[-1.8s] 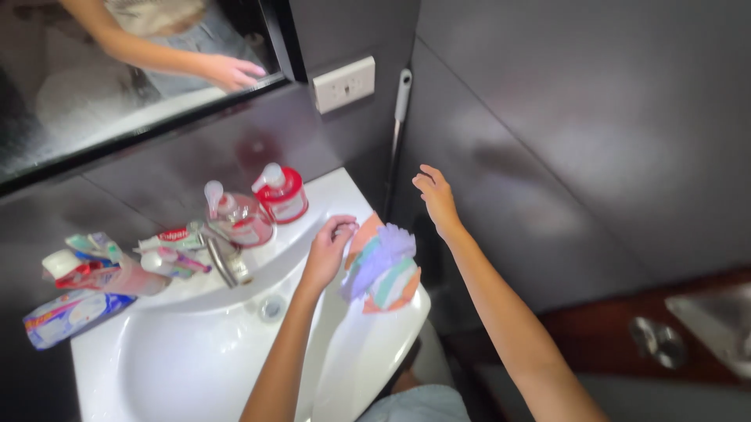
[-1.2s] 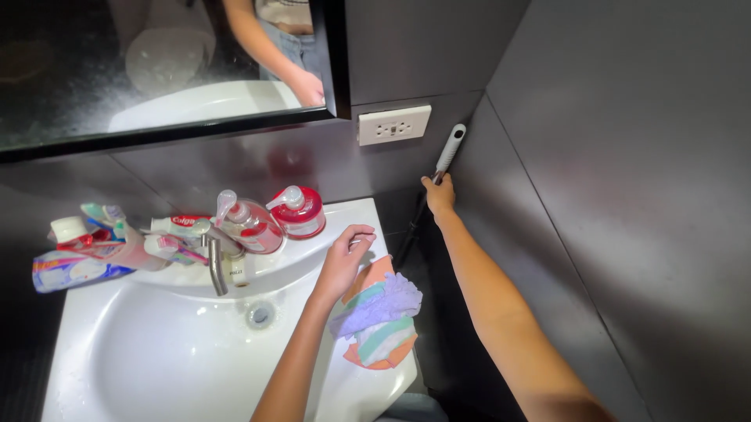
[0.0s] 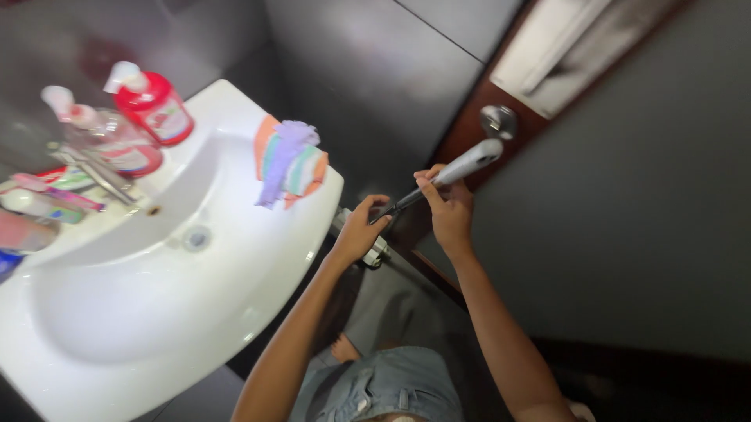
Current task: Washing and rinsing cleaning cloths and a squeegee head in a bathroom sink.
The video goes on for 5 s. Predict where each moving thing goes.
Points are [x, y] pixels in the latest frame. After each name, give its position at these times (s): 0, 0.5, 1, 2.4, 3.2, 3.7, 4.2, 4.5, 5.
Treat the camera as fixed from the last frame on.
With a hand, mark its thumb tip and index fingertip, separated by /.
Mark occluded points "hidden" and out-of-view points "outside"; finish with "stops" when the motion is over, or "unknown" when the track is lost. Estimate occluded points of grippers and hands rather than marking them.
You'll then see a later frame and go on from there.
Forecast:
flat mop with long metal handle: [408, 200] [560, 257] [619, 296] [509, 260] [337, 194] [274, 221] [226, 269] [228, 265] [218, 272]
pale yellow mop cloth: hidden [403, 274] [402, 272] [394, 140] [303, 268] [223, 222] [200, 255] [209, 250] [210, 259]
left hand: [390, 218]/[386, 200] [482, 277]/[486, 254] [489, 288]/[486, 279] [401, 218]/[369, 207] [277, 217]/[262, 213] [215, 270]/[182, 258] [203, 285]/[180, 266] [197, 284]/[176, 266] [195, 289]/[183, 279]
right hand: [422, 180]/[425, 176] [684, 244]/[679, 240] outside [562, 300]/[565, 289] [467, 291]/[475, 284] [367, 316]/[369, 305] [292, 247]/[311, 236] [226, 241]/[258, 219] [220, 252]/[248, 230]

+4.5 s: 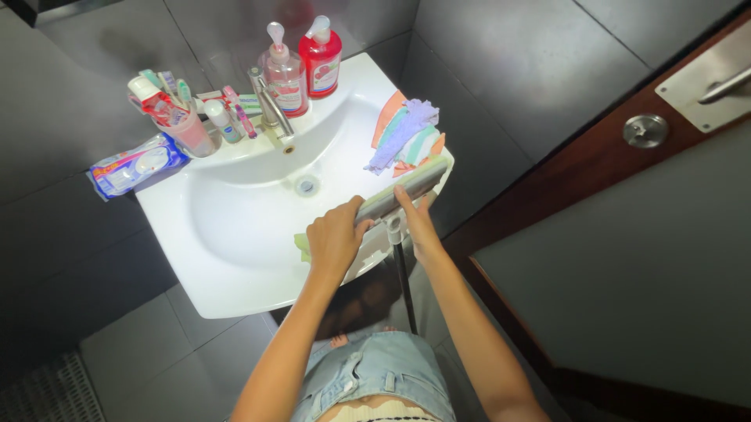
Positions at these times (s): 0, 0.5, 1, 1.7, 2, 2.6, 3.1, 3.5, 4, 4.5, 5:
flat mop with long metal handle: [393, 213] [384, 217] [363, 224] [364, 212] [372, 215] [377, 210] [383, 208] [385, 212] [383, 211] [371, 217] [378, 216]
pale yellow mop cloth: [381, 195] [380, 203] [361, 206] [359, 189] [366, 188] [373, 191] [386, 190] [389, 190] [377, 193] [335, 220] [353, 234]
left hand: [372, 221]/[359, 199] [372, 225]/[359, 213] [346, 211]/[344, 212] [342, 207]/[343, 206] [352, 211]/[351, 212] [356, 224]/[361, 201] [366, 225]/[367, 199] [367, 224]/[366, 196] [356, 193]/[357, 195] [323, 199]/[330, 203] [371, 174]/[374, 172]
right hand: [399, 191]/[416, 181] [392, 199]/[403, 188] [373, 202]/[397, 195] [363, 195]/[395, 178] [367, 199]/[396, 170] [379, 197]/[404, 175] [389, 201]/[387, 182] [394, 204]/[392, 193] [383, 219]/[406, 180] [378, 235]/[391, 185] [380, 236]/[385, 190]

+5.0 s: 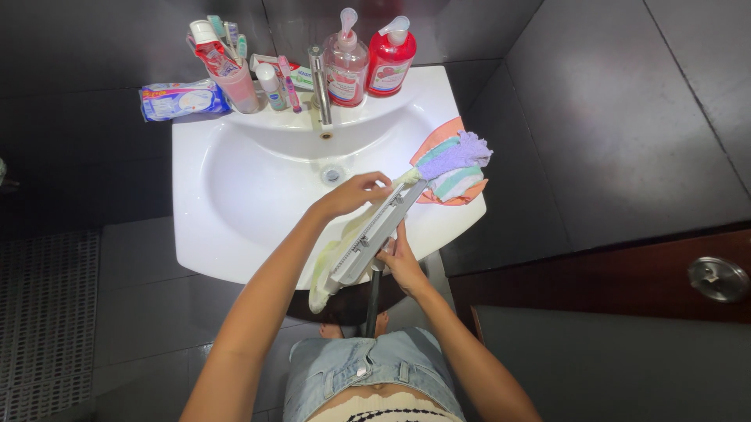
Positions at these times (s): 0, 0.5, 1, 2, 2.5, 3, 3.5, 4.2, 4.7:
flat mop with long metal handle: [378, 232] [383, 235] [385, 240] [380, 245] [395, 224] [385, 223] [380, 219] [400, 216] [397, 215]
pale yellow mop cloth: [346, 240] [358, 219] [347, 224] [353, 319] [398, 268] [397, 265] [389, 274] [373, 267] [375, 266]
left hand: [387, 190]/[392, 187] [367, 140]/[371, 145] [351, 144]/[353, 150] [352, 260]/[357, 253] [384, 253]/[368, 237] [402, 252]/[381, 224] [372, 263]/[376, 222] [386, 231]/[388, 215] [383, 223]/[390, 217]
right hand: [371, 253]/[396, 209] [376, 254]/[388, 215] [392, 249]/[385, 237] [395, 244]/[384, 242] [412, 248]/[401, 243] [437, 267]/[426, 258] [417, 243]/[408, 233] [410, 232]/[404, 227] [410, 220]/[407, 217]

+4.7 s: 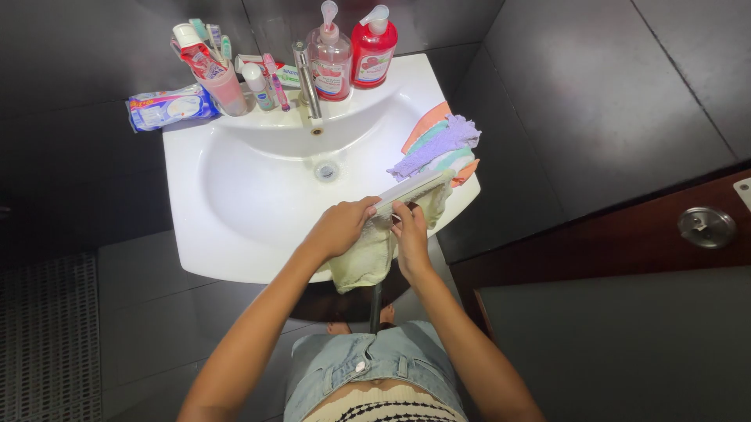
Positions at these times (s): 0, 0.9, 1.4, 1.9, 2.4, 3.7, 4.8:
flat mop with long metal handle: [387, 199] [387, 198] [390, 199] [385, 207] [372, 209] [400, 183] [438, 220]
pale yellow mop cloth: [370, 252] [382, 240] [383, 243] [383, 240] [412, 228] [491, 105] [436, 136]
left hand: [373, 208]/[380, 202] [369, 223]/[377, 202] [376, 211]/[380, 198] [387, 223]/[390, 194] [379, 245]/[376, 222] [381, 205]/[374, 188] [421, 234]/[415, 214]
right hand: [400, 204]/[397, 202] [403, 202]/[401, 203] [405, 208]/[404, 207] [404, 207]/[407, 204] [455, 205]/[439, 194] [546, 49]/[530, 44] [416, 268]/[414, 252]

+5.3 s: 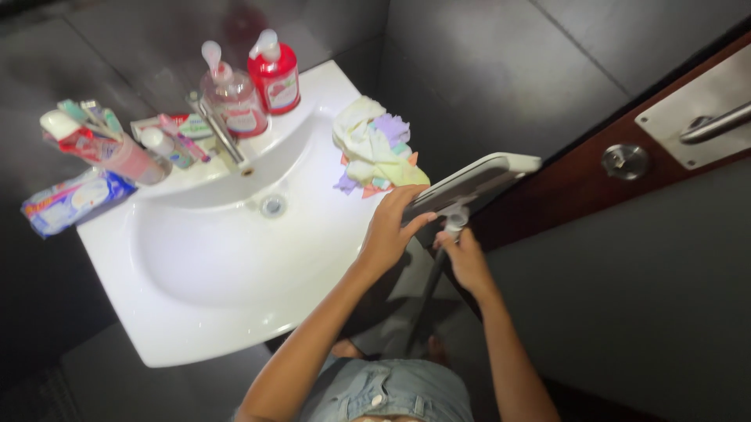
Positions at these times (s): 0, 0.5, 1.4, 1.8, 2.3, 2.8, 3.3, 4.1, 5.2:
flat mop with long metal handle: [458, 193] [466, 87] [358, 31] stops
pale yellow mop cloth: [373, 147] [373, 147] [389, 148] [386, 145] [357, 127] [374, 122] [373, 79] [352, 128] [352, 128]
purple cloth: [393, 130] [393, 130] [393, 130] [393, 130] [393, 130] [393, 130] [393, 130] [401, 116] [255, 207]
left hand: [434, 216]/[424, 188] [383, 169]/[387, 160] [367, 131]/[356, 126] [346, 111]/[354, 106] [322, 88]/[328, 76] [378, 71]/[377, 64] [353, 97]/[346, 80] [383, 122]/[381, 116] [256, 186]/[250, 188]
right hand: [441, 232]/[439, 228] [453, 122]/[454, 114] [372, 51]/[366, 44] [370, 56]/[367, 44] [388, 67]/[390, 45] [384, 94]/[372, 90] [405, 26]/[404, 23] [407, 94]/[405, 93] [190, 101]/[205, 94]

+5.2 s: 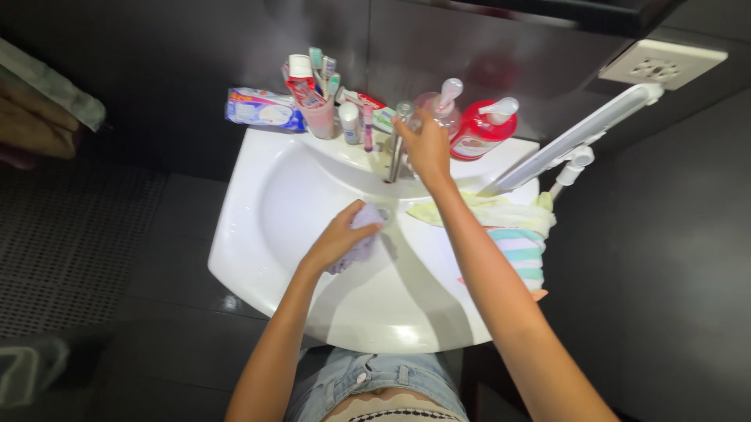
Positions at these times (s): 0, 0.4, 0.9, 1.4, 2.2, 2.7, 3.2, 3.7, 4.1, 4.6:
pale yellow mop cloth: [493, 213] [493, 213] [493, 213] [493, 213] [471, 209] [491, 188] [503, 197] stops
purple cloth: [361, 234] [331, 217] [358, 210] [368, 188] [364, 192] [379, 191] [395, 185] [372, 181] [379, 190] [376, 208]
chrome faucet lever: [404, 113] [392, 113] [394, 111] [394, 92] stops
left hand: [379, 226]/[373, 218] [362, 231]/[360, 206] [379, 205]/[381, 211] [389, 199]/[387, 197] [362, 199]/[365, 202] [379, 193]/[378, 203] [396, 198]/[395, 198] [357, 197]/[366, 195] [391, 210]/[375, 198] [373, 208]/[378, 209]
right hand: [393, 120]/[408, 118] [391, 122]/[400, 121] [402, 135]/[402, 105] [380, 217]/[376, 202] [424, 222]/[416, 208] [511, 193]/[513, 193] [399, 215]/[401, 189] [380, 195]/[378, 191] [387, 201]/[374, 206] [383, 213]/[374, 217]

